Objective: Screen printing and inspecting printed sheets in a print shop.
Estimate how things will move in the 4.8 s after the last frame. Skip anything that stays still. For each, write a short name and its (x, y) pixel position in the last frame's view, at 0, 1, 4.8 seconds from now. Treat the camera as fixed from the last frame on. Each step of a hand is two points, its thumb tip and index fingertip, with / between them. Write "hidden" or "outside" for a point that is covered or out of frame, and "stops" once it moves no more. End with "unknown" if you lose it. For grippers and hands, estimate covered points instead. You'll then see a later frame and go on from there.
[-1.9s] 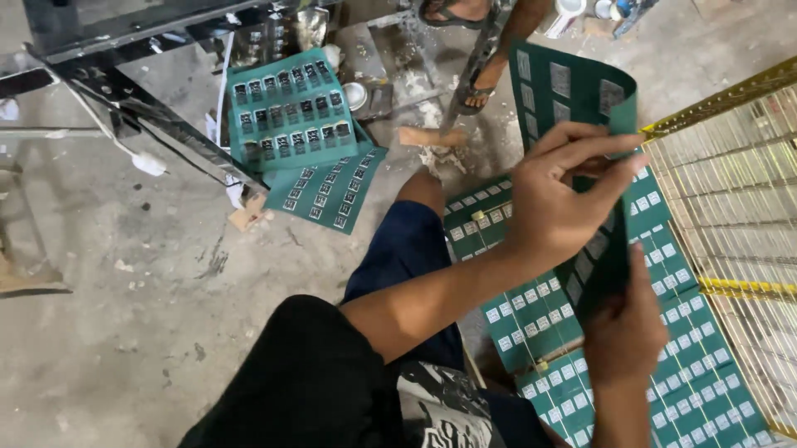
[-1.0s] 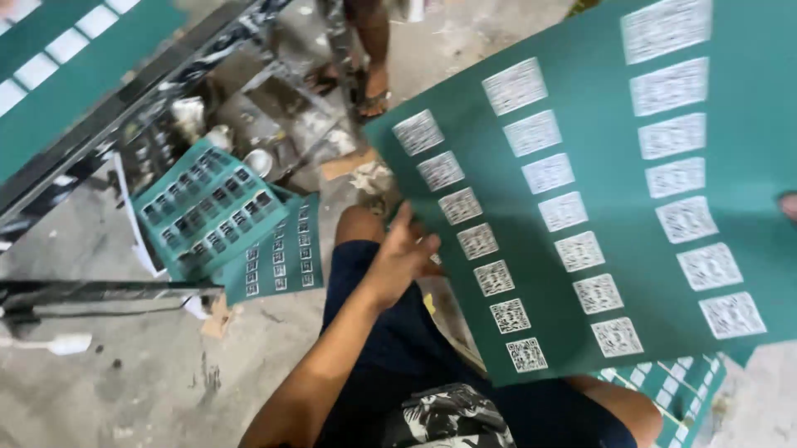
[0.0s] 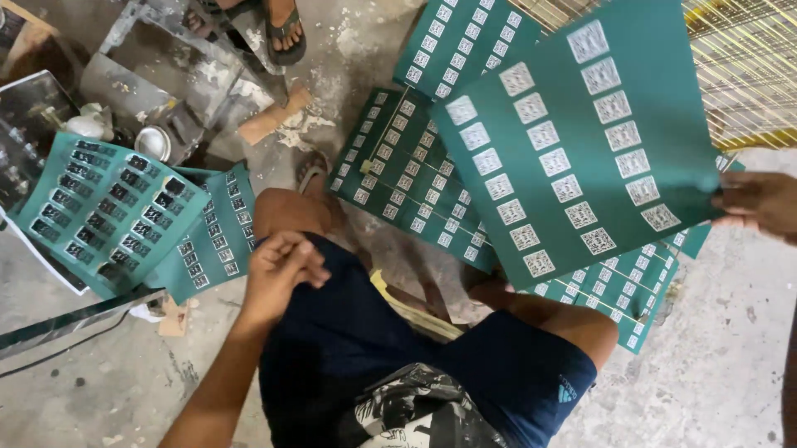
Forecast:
green sheet printed with QR codes: (579, 149) (531, 133) (518, 128)
left hand: (305, 245)/(311, 251) (268, 249)/(269, 253) outside
right hand: (720, 198)/(708, 186) (560, 199)/(565, 193) unknown

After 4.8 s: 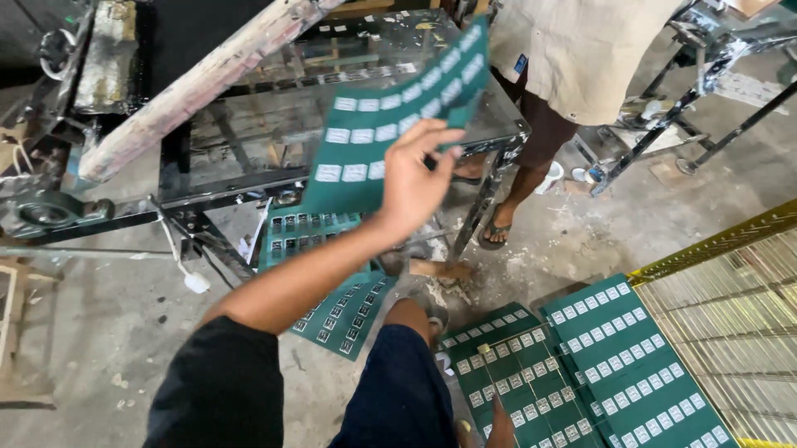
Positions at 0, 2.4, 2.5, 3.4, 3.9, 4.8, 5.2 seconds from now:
green sheet printed with QR codes: (386, 131) (622, 404) (625, 431) outside outside outside outside
left hand: (452, 150)/(459, 132) (482, 383)/(486, 368) (460, 369)/(462, 356) unknown

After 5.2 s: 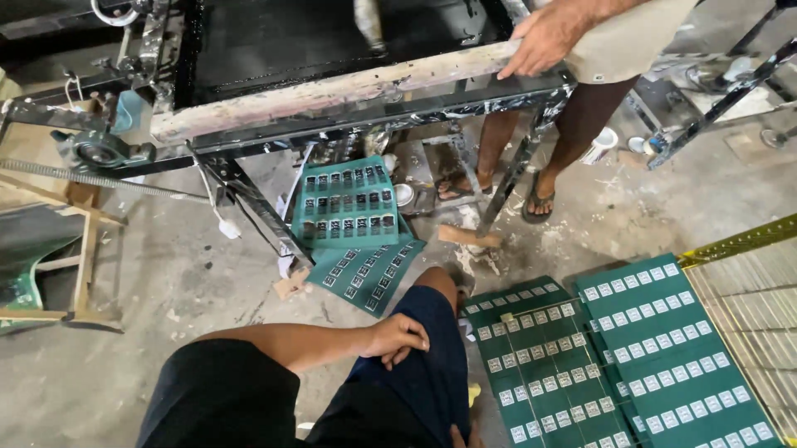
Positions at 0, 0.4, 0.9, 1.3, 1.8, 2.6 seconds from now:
green sheet printed with QR codes: hidden hidden hidden hidden (415, 76) (380, 72)
left hand: (425, 346)/(427, 351) (425, 341)/(423, 353) (423, 335)/(416, 352) (431, 335)/(424, 352) (464, 151)/(452, 123) (450, 71)/(463, 47)
right hand: (451, 422)/(463, 412) (456, 441)/(459, 426) outside/(448, 437) outside/(454, 434) outside/(450, 435) (462, 392)/(485, 380)

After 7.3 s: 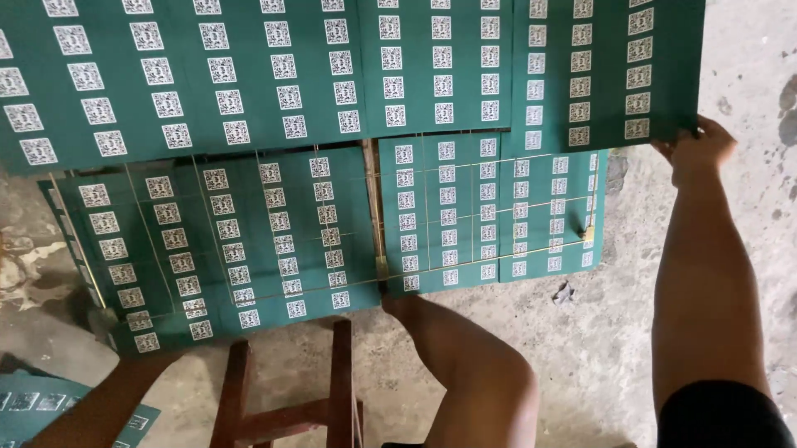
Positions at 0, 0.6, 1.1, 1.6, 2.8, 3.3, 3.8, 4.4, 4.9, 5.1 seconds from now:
green sheet printed with QR codes: (604, 65) (516, 63) stops
green sheet printed with QR codes: hidden hidden hidden hidden outside outside outside outside (174, 299) (189, 247)
right hand: (677, 132)/(685, 115) (668, 103)/(694, 89) (473, 360)/(468, 351) (296, 411)/(289, 377) (285, 410)/(286, 373) outside outside outside (376, 241)/(379, 204) (349, 222)/(356, 194)

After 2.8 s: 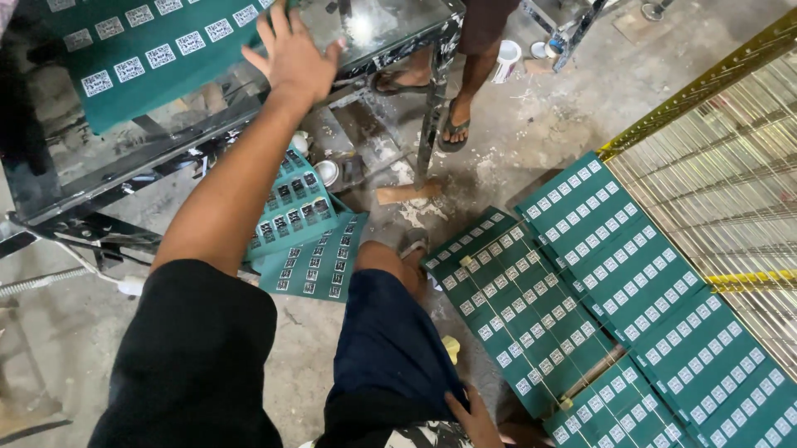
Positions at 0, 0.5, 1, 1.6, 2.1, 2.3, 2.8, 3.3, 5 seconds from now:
green sheet printed with QR codes: (168, 44) (362, 110) (662, 329) (640, 365) (620, 318) (558, 293) (500, 280) (499, 278) (492, 256)
left hand: (340, 42)/(290, 15) (459, 155)/(467, 128) (704, 380)/(714, 313) (527, 324)/(542, 299) (427, 272)/(412, 303) (410, 305)/(383, 325) (397, 291)/(373, 312) (392, 295)/(368, 317) (418, 283)/(399, 304)
right hand: (450, 396)/(459, 380) (437, 325)/(490, 281) (710, 397)/(732, 375) outside (684, 407)/(693, 396) (595, 372)/(604, 366) (517, 343)/(515, 342) (516, 337)/(517, 338) unknown

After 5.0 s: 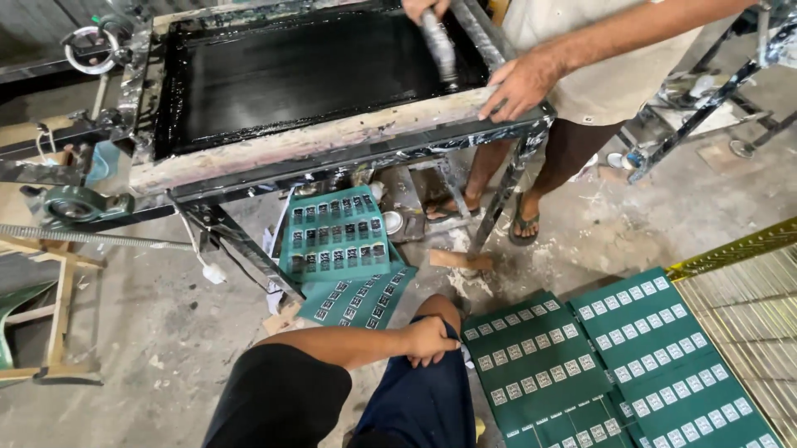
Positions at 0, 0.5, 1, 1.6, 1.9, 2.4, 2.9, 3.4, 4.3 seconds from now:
green sheet printed with QR codes: hidden hidden hidden (353, 106) (346, 79) (431, 133) (675, 368) outside outside
left hand: (458, 344)/(434, 360) (461, 343)/(437, 361) (463, 327)/(446, 346) (450, 126)/(428, 116) (454, 115)/(423, 102) (498, 148)/(516, 125) outside (433, 427)/(401, 404) (438, 428)/(408, 405)

